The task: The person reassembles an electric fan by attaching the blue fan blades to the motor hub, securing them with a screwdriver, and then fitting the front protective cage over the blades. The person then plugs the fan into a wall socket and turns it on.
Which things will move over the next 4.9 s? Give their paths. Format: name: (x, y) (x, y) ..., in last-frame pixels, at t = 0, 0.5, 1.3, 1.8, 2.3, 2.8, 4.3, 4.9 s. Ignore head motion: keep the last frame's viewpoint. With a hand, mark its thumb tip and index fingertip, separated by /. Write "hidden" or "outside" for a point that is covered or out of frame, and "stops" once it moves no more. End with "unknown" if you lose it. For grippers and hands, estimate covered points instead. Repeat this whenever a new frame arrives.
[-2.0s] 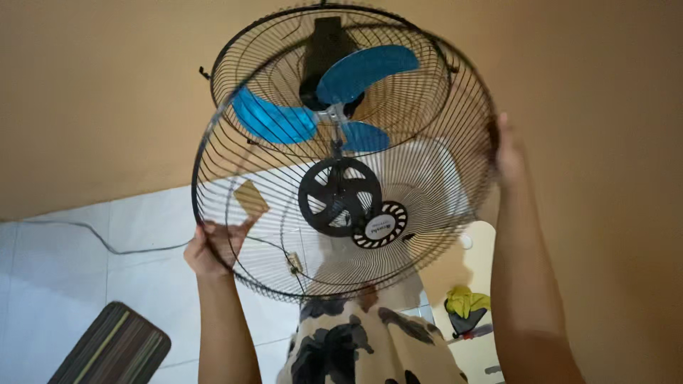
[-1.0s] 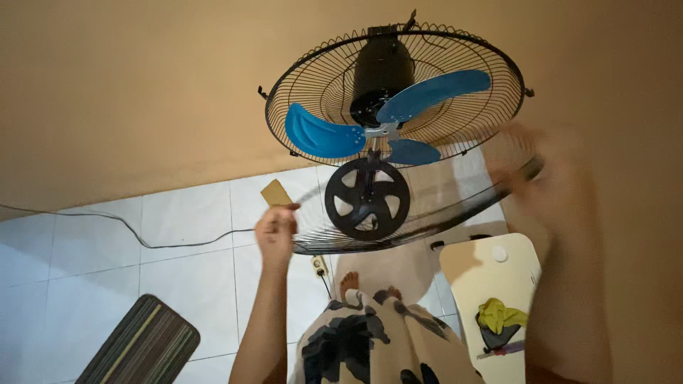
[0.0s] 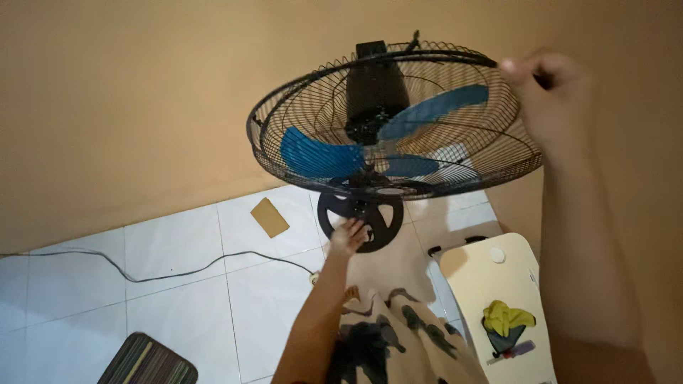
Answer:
black wire front fan cage: (395, 139) (401, 161) (403, 161) (401, 161) (400, 169) (390, 160) (402, 156) (397, 150)
black standing fan with blue blades: (376, 112) (382, 118) (382, 118) (383, 114) (383, 115) (385, 112) (390, 112) (394, 107)
left hand: (347, 218)/(355, 214) (367, 193)/(376, 189) (363, 187)/(372, 183) (357, 191)/(371, 181) (356, 195)/(369, 185) (371, 198)/(381, 194) (400, 94)/(387, 94) (401, 94)/(388, 78)
right hand: (507, 67)/(511, 81) (504, 94)/(514, 111) (509, 88)/(520, 106) (500, 87)/(510, 101) (490, 94)/(507, 100) (473, 85)/(493, 83) (424, 93)/(436, 99) (440, 98)/(438, 85)

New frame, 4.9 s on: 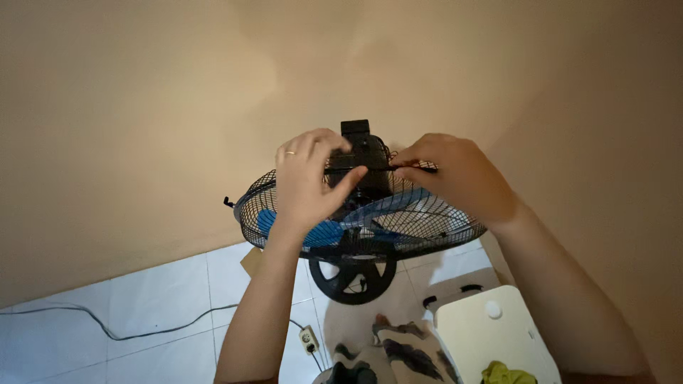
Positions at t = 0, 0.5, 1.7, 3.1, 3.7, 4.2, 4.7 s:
black wire front fan cage: (361, 222) (369, 217) (357, 209) (371, 209) (345, 234) (351, 244) (330, 247)
black standing fan with blue blades: (361, 176) (362, 166) (377, 168) (380, 159) (324, 188) (318, 192) (311, 191)
left hand: (361, 169)/(348, 154) (386, 170)/(389, 149) (464, 192)/(447, 182) (502, 160)/(501, 148) (230, 233)/(213, 222) (257, 230)/(250, 221) (264, 228)/(256, 223)
right hand: (399, 172)/(397, 160) (488, 166)/(491, 151) (460, 214)/(461, 207) (462, 180)/(463, 167) (331, 202)/(322, 197) (255, 233)/(244, 218) (253, 234)/(257, 217)

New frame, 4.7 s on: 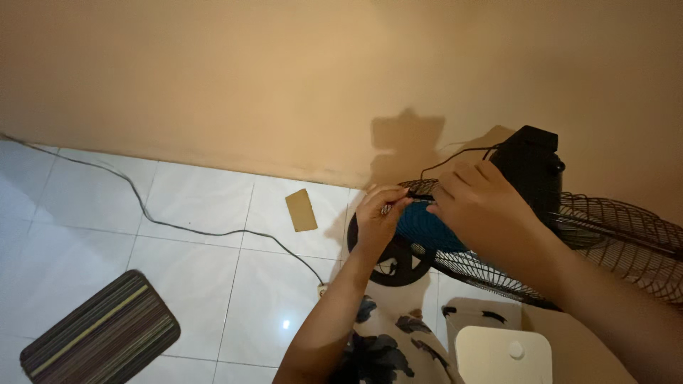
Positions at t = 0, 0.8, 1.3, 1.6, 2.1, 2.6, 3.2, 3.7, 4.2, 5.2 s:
black wire front fan cage: (523, 267) (531, 274) (538, 277) (547, 277) (561, 272) (553, 273) (527, 259) (517, 254) (516, 252) (538, 265)
black standing fan with blue blades: (523, 192) (529, 191) (531, 191) (538, 193) (539, 189) (544, 193) (524, 207) (524, 188) stops
left hand: (410, 198)/(406, 190) (410, 203)/(404, 194) (408, 199)/(401, 195) (397, 183)/(391, 191) (422, 128)/(470, 153) (431, 170)/(437, 161) (377, 180)/(390, 179) (366, 218)/(360, 207) (380, 220)/(381, 214) (369, 191)/(379, 180)
right hand: (437, 214)/(450, 197) (446, 216)/(452, 210) (442, 207)/(452, 202) (437, 210)/(449, 206) (441, 201)/(442, 194) (449, 196)/(449, 189) (436, 169)/(433, 163) (372, 207)/(377, 197) (375, 211)/(378, 203) (360, 216)/(365, 207)

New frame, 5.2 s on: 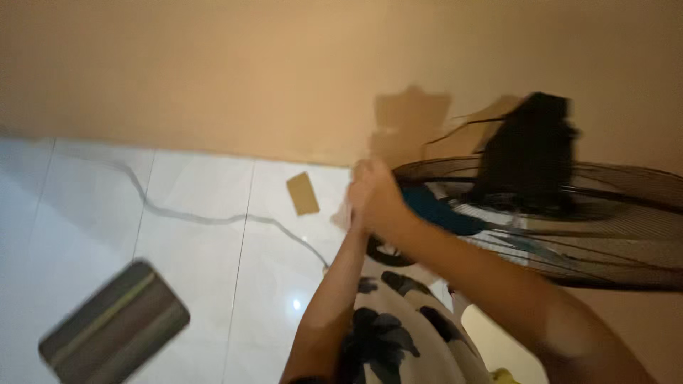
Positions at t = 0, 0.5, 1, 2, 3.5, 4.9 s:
black wire front fan cage: (539, 243) (539, 219) (555, 234) (387, 186) (356, 232) (442, 226)
black standing fan with blue blades: (526, 165) (553, 143) (560, 157) (427, 135) (394, 149) (448, 151)
left hand: (367, 179)/(376, 167) outside outside (471, 235)/(484, 232) (459, 243)/(467, 241) (324, 195)/(334, 185)
right hand: (359, 205)/(364, 195) outside outside (541, 236)/(528, 233) (503, 256)/(490, 250) (616, 254)/(602, 235)

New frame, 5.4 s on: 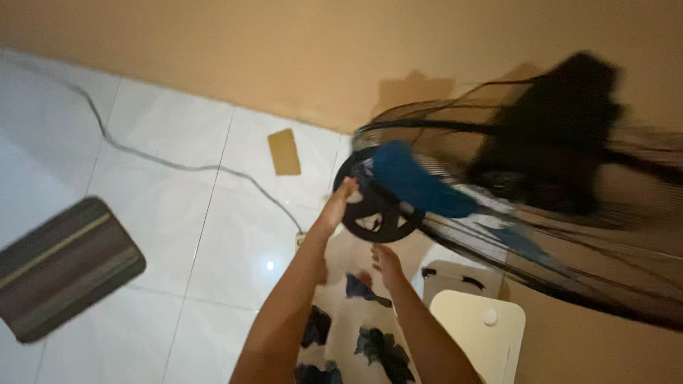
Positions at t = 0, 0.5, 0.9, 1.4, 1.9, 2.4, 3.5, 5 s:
black wire front fan cage: (512, 229) (512, 229) (512, 229) (512, 229) (512, 229) (512, 229) (512, 229) (429, 234)
black standing fan with blue blades: (550, 144) (550, 144) (550, 144) (550, 144) (550, 144) (550, 144) (550, 144) (481, 140)
black fan power plug: hidden (375, 225) (389, 224) (332, 248) (327, 241) (326, 243) (292, 253) hidden
left hand: (343, 180)/(352, 182) (343, 252)/(341, 252) (351, 256)/(347, 250) (337, 266)/(335, 261) (326, 270)/(321, 260) (331, 272)/(326, 261) (321, 248)/(317, 239) (630, 205)/(554, 174)
right hand: (374, 235)/(370, 234) (366, 244)/(366, 248) (375, 230)/(375, 229) (325, 250)/(332, 242) (326, 245)/(333, 236) (332, 243)/(333, 244) (323, 246)/(320, 231) (457, 94)/(446, 102)

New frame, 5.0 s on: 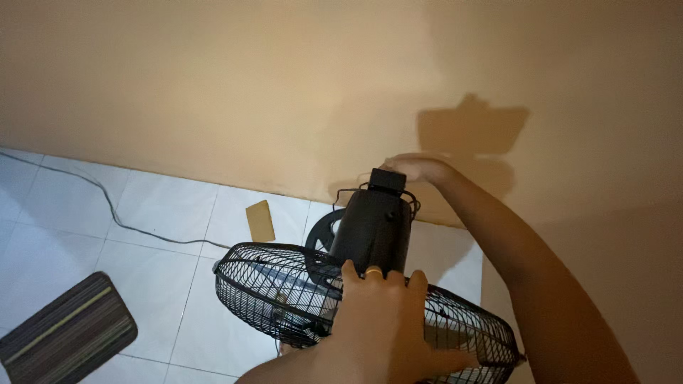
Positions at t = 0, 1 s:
black wire front fan cage: (357, 331) (390, 317)
black standing fan with blue blades: (374, 237) (407, 259)
left hand: (469, 371)/(404, 304) outside/(384, 357)
right hand: (379, 174)/(376, 179) outside/(454, 362)

